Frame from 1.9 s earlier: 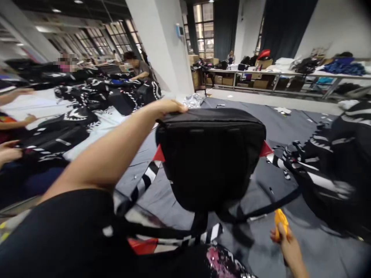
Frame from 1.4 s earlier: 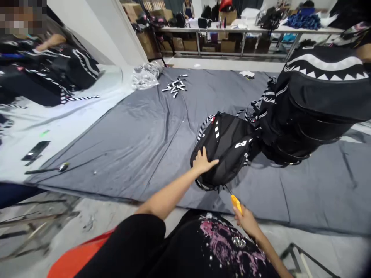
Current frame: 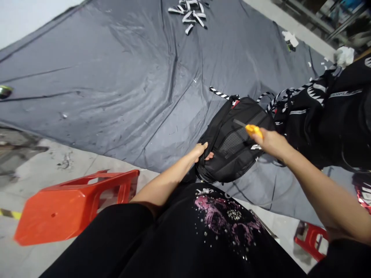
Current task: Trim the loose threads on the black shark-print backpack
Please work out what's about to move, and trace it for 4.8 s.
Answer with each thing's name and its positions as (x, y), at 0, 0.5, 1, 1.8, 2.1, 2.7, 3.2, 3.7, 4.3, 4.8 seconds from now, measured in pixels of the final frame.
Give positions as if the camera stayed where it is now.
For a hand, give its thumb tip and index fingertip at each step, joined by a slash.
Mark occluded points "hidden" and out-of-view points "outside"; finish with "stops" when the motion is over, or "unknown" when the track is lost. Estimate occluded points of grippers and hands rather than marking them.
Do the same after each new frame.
black shark-print backpack: (235, 140) (235, 142) (236, 141) (243, 144) (241, 143) (242, 144) (243, 145) (243, 143) (243, 144) (244, 146)
orange-handled tool with metal tip: (254, 131) (274, 127) (283, 145) (294, 171) (256, 200) (242, 181) (242, 183) (242, 199) (224, 214) (220, 210)
left hand: (208, 142)/(211, 148) (222, 157)/(220, 144) (246, 170)/(245, 155) (245, 162)/(241, 151) (208, 142)/(213, 146) (216, 142)/(219, 152) (214, 142)/(227, 154) (215, 142)/(229, 156) (220, 144)/(232, 157) (221, 187)/(235, 176)
right hand: (248, 141)/(251, 140) (261, 137)/(270, 137) unknown

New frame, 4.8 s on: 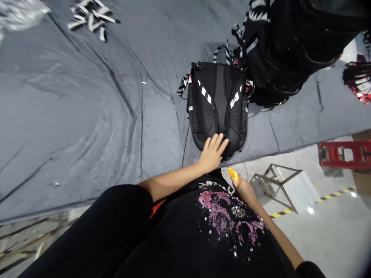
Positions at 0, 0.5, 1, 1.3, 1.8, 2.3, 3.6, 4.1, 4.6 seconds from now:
black shark-print backpack: (218, 110) (229, 90) (217, 116) (217, 112) (217, 112) (226, 109) (221, 91) (212, 100) (219, 102)
orange-handled tool with metal tip: (233, 175) (259, 163) (253, 148) (265, 153) (255, 159) (256, 152) (238, 125) (243, 111) (246, 141)
left hand: (221, 157)/(226, 140) (230, 107)/(227, 81) (216, 164)/(209, 155) (216, 144)/(217, 139) (225, 137)/(230, 127) (218, 113)/(215, 110) (232, 77)/(223, 92) (201, 87)/(196, 102) (228, 95)/(222, 108)
right hand: (233, 179)/(234, 179) (254, 165)/(251, 160) (253, 152)/(249, 151) (266, 156)/(259, 159) (255, 164)/(251, 157) (257, 156)/(252, 154) (239, 129)/(242, 130) (242, 115)/(247, 116) (242, 146)/(246, 146)

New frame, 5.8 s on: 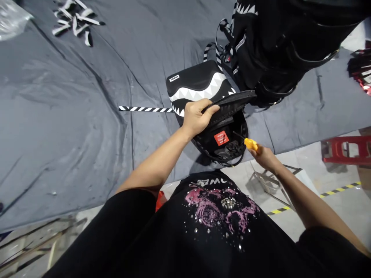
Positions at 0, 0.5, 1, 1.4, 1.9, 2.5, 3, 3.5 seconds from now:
black shark-print backpack: (208, 112) (201, 111) (198, 112) (208, 111) (210, 115) (217, 122) (207, 126) (206, 127)
orange-handled tool with metal tip: (250, 144) (237, 124) (252, 131) (244, 124) (245, 122) (234, 123) (240, 136) hidden
left hand: (218, 106)/(211, 114) (218, 104)/(211, 110) (216, 104)/(210, 106) (232, 156)/(229, 153) (237, 157)/(237, 150) (226, 128)/(221, 125) (218, 131)/(212, 128) (210, 143)/(208, 140)
right hand: (249, 152)/(252, 152) (235, 128)/(240, 132) (251, 139)/(257, 140) (240, 131)/(253, 127) (242, 127)/(246, 121) (223, 126)/(227, 131) (238, 145)/(243, 145) unknown

